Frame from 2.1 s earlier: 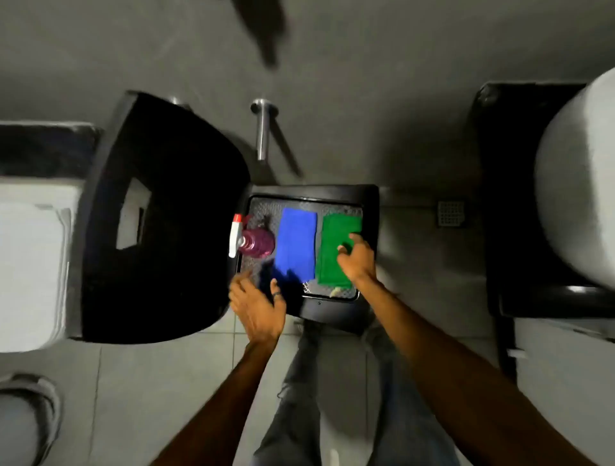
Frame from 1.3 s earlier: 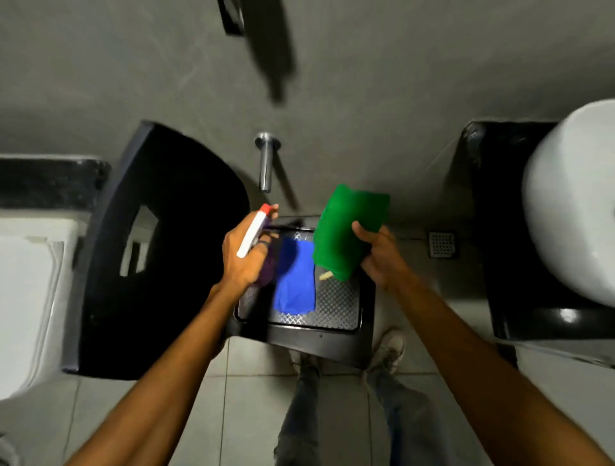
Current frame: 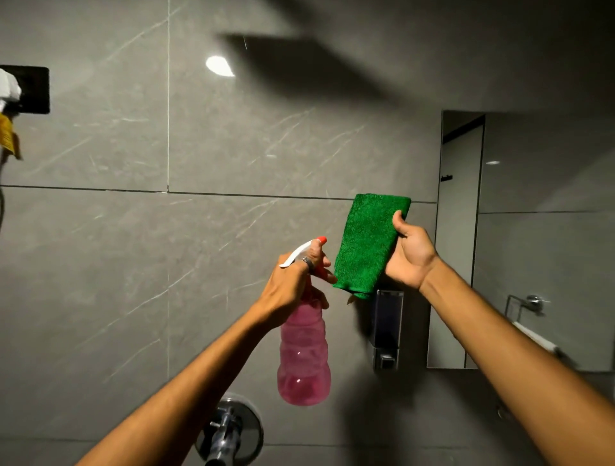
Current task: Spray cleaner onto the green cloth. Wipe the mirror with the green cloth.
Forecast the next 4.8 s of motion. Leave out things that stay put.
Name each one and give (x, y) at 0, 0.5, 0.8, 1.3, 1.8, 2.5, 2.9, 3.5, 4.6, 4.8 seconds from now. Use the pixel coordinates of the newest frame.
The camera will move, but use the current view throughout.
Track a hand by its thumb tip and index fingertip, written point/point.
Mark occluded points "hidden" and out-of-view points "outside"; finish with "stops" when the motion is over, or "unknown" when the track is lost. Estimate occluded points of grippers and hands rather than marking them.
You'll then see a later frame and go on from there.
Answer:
pink spray bottle: (304, 336) (305, 359) (307, 368) outside outside outside outside hidden hidden hidden
green cloth: (370, 244) (374, 249) (374, 253) (343, 332) outside outside outside (457, 336) (589, 336) (596, 334)
left hand: (320, 243)/(330, 241) (314, 261)/(319, 259) (318, 270)/(328, 268) (275, 413)/(280, 394) outside outside outside/(299, 463) (427, 248)/(429, 214) (418, 244)/(421, 209) (421, 243)/(423, 209)
right hand: (394, 213)/(362, 218) (397, 218)/(365, 226) (396, 223)/(365, 229) (365, 306)/(336, 312) outside outside outside (437, 322)/(459, 310) (591, 322)/(609, 313) (598, 319)/outside

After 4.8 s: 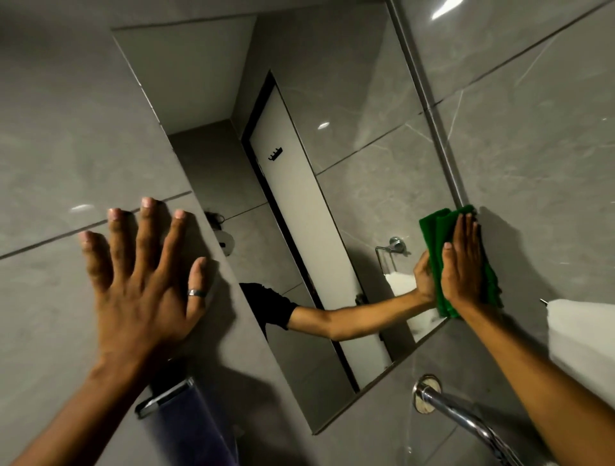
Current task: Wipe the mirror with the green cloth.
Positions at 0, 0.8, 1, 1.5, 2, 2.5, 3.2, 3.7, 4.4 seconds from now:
green cloth: (457, 261) (283, 261) (310, 231) (433, 176) (255, 142) (274, 66) (356, 82) (121, 146) outside
left hand: (201, 266)/(173, 211) (181, 238)/(152, 188) (175, 209)/(143, 158) (177, 211)/(143, 158) (133, 173)/(94, 121) (139, 136)/(90, 82) (145, 136)/(96, 86) (63, 132)/(50, 125) unknown
right hand: (452, 244)/(465, 220) (241, 274)/(236, 229) (278, 238)/(275, 195) (414, 154)/(423, 128) (202, 129)/(202, 80) (231, 46)/(221, 0) (317, 51)/(338, 17) (93, 86)/(114, 74) outside

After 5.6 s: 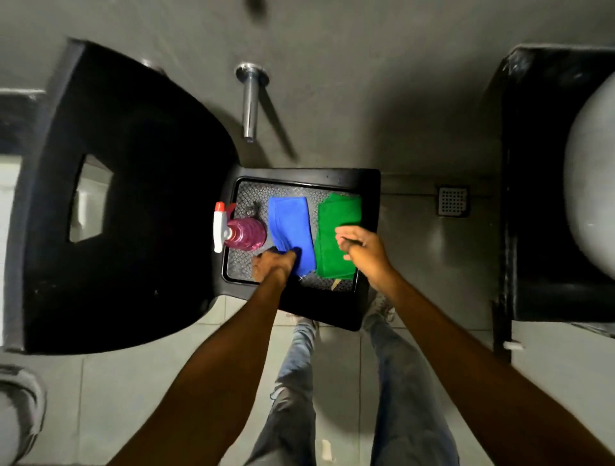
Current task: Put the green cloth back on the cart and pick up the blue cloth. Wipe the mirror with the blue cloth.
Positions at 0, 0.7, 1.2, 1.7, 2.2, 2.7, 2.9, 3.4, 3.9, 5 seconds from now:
right hand: (341, 243)/(336, 233) outside unknown

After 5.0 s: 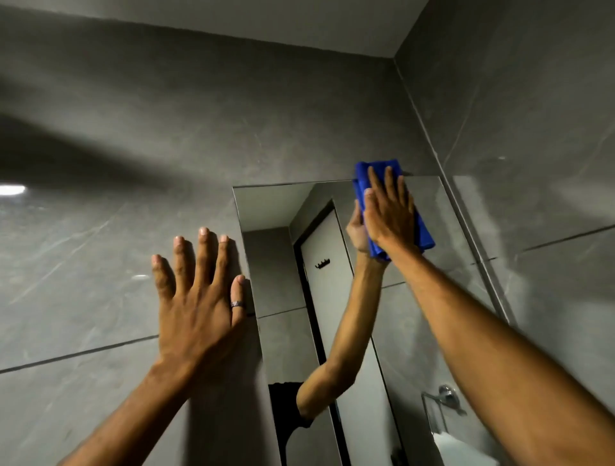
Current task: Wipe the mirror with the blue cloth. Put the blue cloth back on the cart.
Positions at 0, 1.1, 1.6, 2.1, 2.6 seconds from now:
blue cloth: (392, 209) (167, 305) hidden hidden hidden
left hand: (241, 282)/(221, 240) (132, 309)/(118, 313) unknown
right hand: (371, 191)/(376, 169) (184, 280)/(132, 294) outside unknown

